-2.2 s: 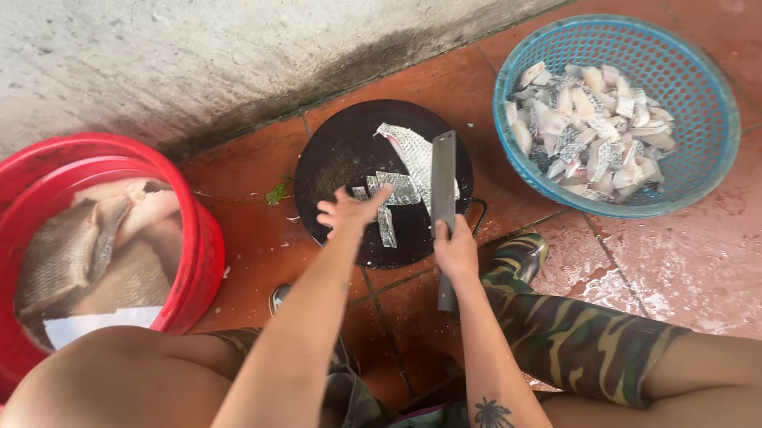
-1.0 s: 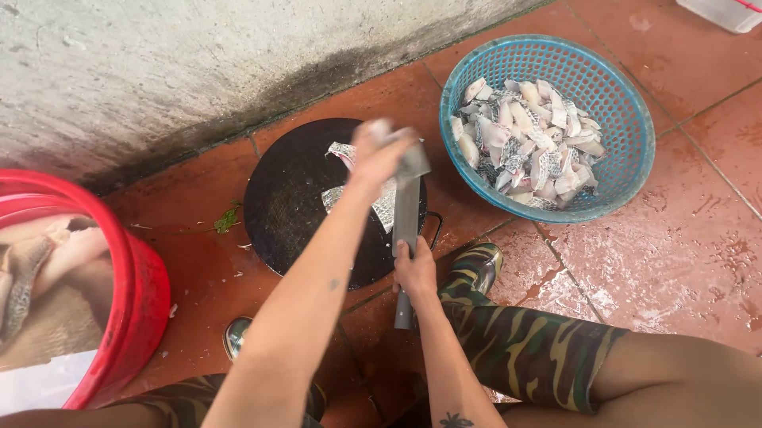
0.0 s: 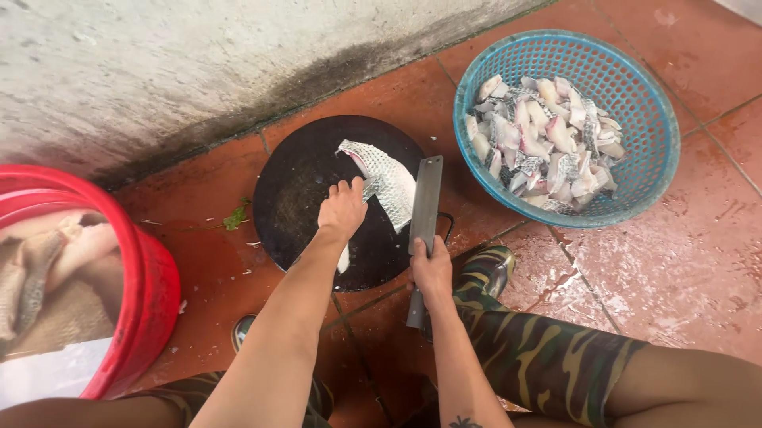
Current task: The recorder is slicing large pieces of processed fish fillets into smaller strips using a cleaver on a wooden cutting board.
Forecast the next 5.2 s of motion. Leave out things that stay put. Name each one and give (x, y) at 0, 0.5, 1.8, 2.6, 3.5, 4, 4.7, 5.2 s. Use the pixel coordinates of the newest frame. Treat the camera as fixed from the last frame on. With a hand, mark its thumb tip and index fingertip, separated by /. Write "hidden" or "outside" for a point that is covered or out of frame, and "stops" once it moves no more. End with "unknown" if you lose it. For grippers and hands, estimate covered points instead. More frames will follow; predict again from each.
steel cleaver: (426, 212) (420, 215) (430, 201) (427, 206) (378, 212) (370, 177) (389, 189) (370, 214)
handful of fish strips: (355, 208) (471, 123) hidden hidden hidden hidden hidden hidden
scaly fish fillet: (383, 178) (383, 178) (390, 171) (342, 189) (321, 198) (335, 186) (323, 198) (322, 200)
left hand: (365, 206)/(353, 189) (477, 107)/(442, 84) (391, 149)/(371, 164) (333, 188)/(316, 182) (353, 225)/(366, 219) (357, 226)/(370, 215) (352, 228)/(361, 212) (345, 224)/(358, 210)
right hand: (415, 239)/(414, 246) (409, 240)/(410, 249) (421, 227)/(421, 234) (414, 244)/(428, 246) (396, 273)/(403, 269) (385, 224)/(390, 221) (399, 237)/(408, 237) (386, 266)/(396, 256)

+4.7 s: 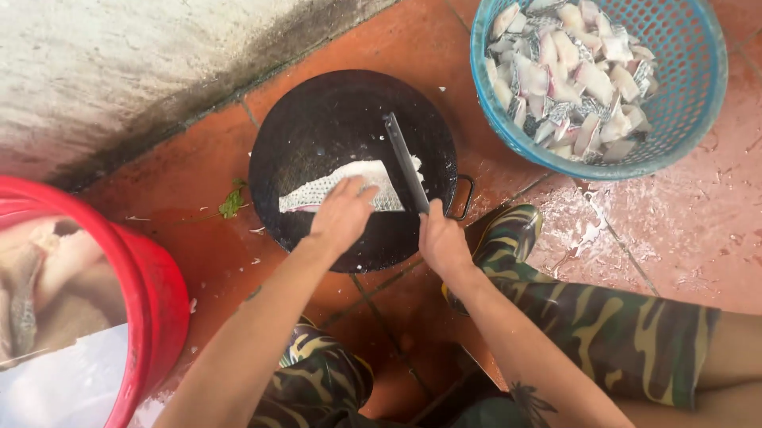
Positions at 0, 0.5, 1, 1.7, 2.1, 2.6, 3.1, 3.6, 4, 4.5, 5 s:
steel cleaver: (406, 164) (388, 195) (370, 152) (379, 171) (379, 168) (384, 181) (400, 190) (407, 210) (396, 204) (372, 194) (374, 196)
left hand: (368, 211)/(376, 193) (360, 207)/(372, 191) (359, 213)/(377, 191) (355, 213)/(374, 188) (357, 214)/(375, 189) (353, 220)/(377, 190) (368, 218)/(369, 192) (359, 215)/(367, 197) (359, 214)/(366, 193) (360, 216)/(357, 191) (360, 215)/(357, 196)
right hand: (422, 218)/(432, 217) (413, 253)/(422, 240) (396, 213)/(402, 200) (404, 219)/(412, 211) (403, 220)/(411, 213) (406, 235)/(414, 227) (423, 238)/(434, 233) (430, 264)/(444, 262) (428, 260)/(424, 205) (419, 275)/(397, 218) (419, 278)/(400, 223)

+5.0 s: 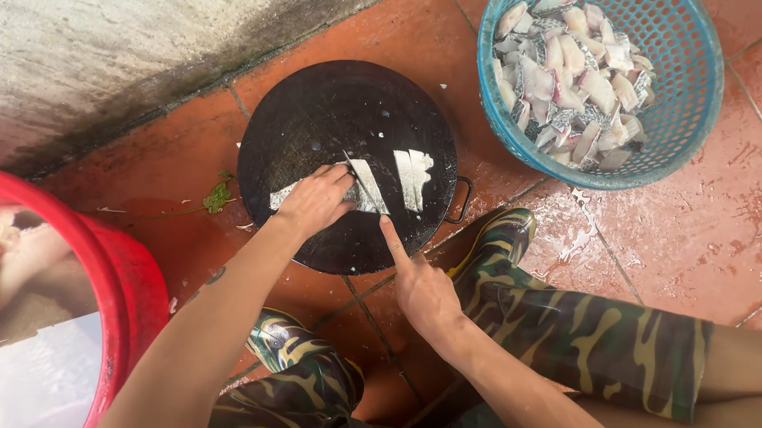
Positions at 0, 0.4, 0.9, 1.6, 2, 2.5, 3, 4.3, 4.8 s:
steel cleaver: (367, 190) (346, 150) (360, 174) (343, 157) (359, 179) (351, 196) (335, 160) (354, 187) (379, 193)
scaly fish fillet: (329, 191) (321, 190) (325, 188) (312, 188) (322, 198) (323, 197) (319, 193) (319, 195) (348, 210)
left hand: (349, 208)/(347, 188) (349, 208)/(347, 185) (348, 206)/(349, 182) (344, 210)/(345, 188) (337, 213)/(342, 189) (332, 211)/(332, 198) (336, 210)/(340, 191) (314, 213)/(315, 184) (348, 232)/(340, 194)
right hand: (409, 278)/(393, 220) (380, 231)/(370, 177) (396, 255)/(389, 202) (385, 236)/(372, 186) (402, 257)/(390, 200) (405, 284)/(378, 223) (377, 240)/(362, 184) (398, 256)/(388, 199) (413, 257)/(408, 201)

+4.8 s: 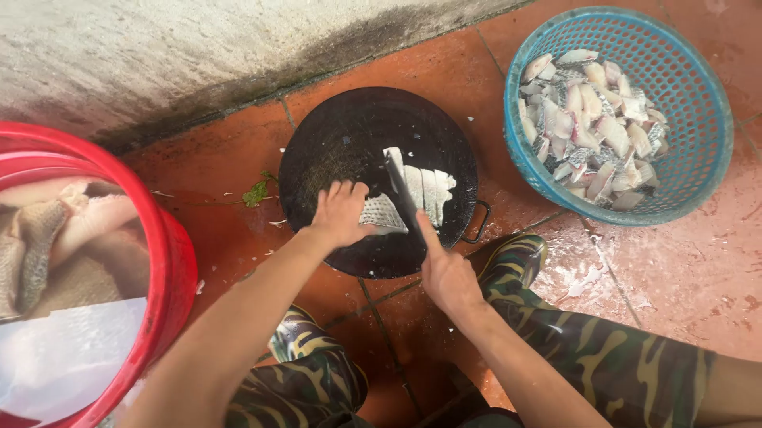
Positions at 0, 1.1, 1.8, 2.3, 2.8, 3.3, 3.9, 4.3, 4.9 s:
steel cleaver: (404, 199) (360, 170) (383, 195) (389, 225) (356, 177) (385, 188) (485, 188) (487, 193) (490, 184)
scaly fish fillet: (373, 214) (369, 212) (371, 214) (370, 218) (368, 212) (350, 217) hidden hidden hidden
bunch of white fish strips: (424, 189) (424, 189) (424, 189) (424, 189) (424, 189) (424, 189) (423, 184) (432, 181) (467, 157)
left hand: (370, 233)/(367, 199) (356, 225)/(375, 211) (344, 232)/(366, 217) (344, 232)/(362, 219) (348, 227)/(367, 213) (341, 226)/(336, 203) (402, 213)/(378, 181) (457, 192)/(402, 178) (455, 162)/(437, 146)
right hand: (429, 260)/(428, 208) (402, 237)/(391, 191) (428, 262)/(414, 211) (443, 299)/(421, 246) (402, 246)/(386, 200) (424, 249)/(416, 205) (484, 235)/(506, 193) (481, 235)/(505, 196) (485, 228)/(511, 189)

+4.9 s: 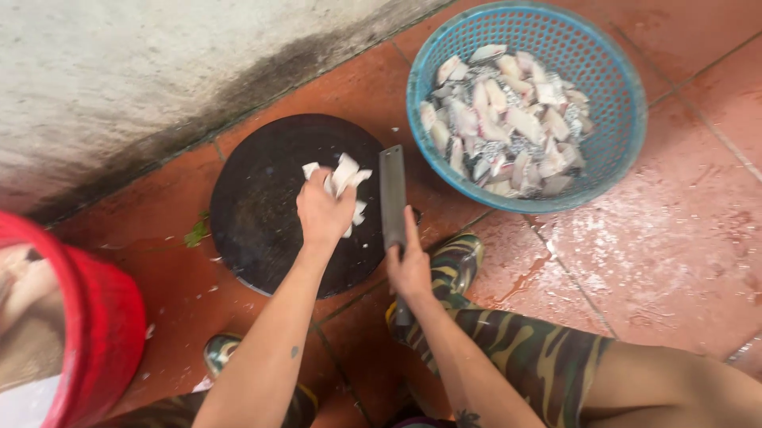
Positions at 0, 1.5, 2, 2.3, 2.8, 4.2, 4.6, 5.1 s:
steel cleaver: (393, 202) (387, 197) (376, 188) (371, 200) (357, 208) (391, 201) (387, 195) (365, 183)
large butterflied fish fillet: hidden hidden hidden hidden (27, 376) (232, 74) (307, 211) (279, 199)
left hand: (351, 187)/(333, 175) (18, 279)/outside (73, 344)/outside outside (49, 358)/(7, 365) (176, 20)/(175, 15) (245, 238)/(241, 223) (261, 209)/(246, 192)
right hand: (395, 246)/(414, 204) (391, 242)/(405, 199) (384, 233)/(400, 193) (378, 244)/(394, 202) (362, 248)/(380, 208) (391, 244)/(411, 204) (386, 241)/(406, 198) (376, 232)/(387, 188)

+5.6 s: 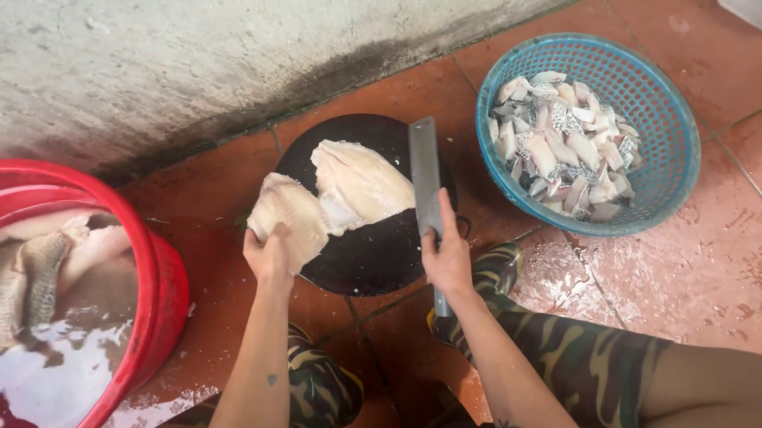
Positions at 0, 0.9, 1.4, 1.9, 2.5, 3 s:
steel cleaver: (426, 181) (485, 154) (378, 205) (380, 212) (379, 211) (382, 225)
large butterflied fish fillet: (333, 202) (390, 193) (374, 209) (375, 206) (376, 203) (378, 209)
left hand: (287, 221)/(271, 209) (345, 199)/(333, 185) (357, 226)/(353, 200) (364, 230)/(364, 204) stops
right hand: (431, 229)/(449, 185) (475, 214)/(508, 169) (393, 269)/(398, 219) (394, 291)/(400, 242) (394, 277)/(397, 233) (399, 290)/(404, 244)

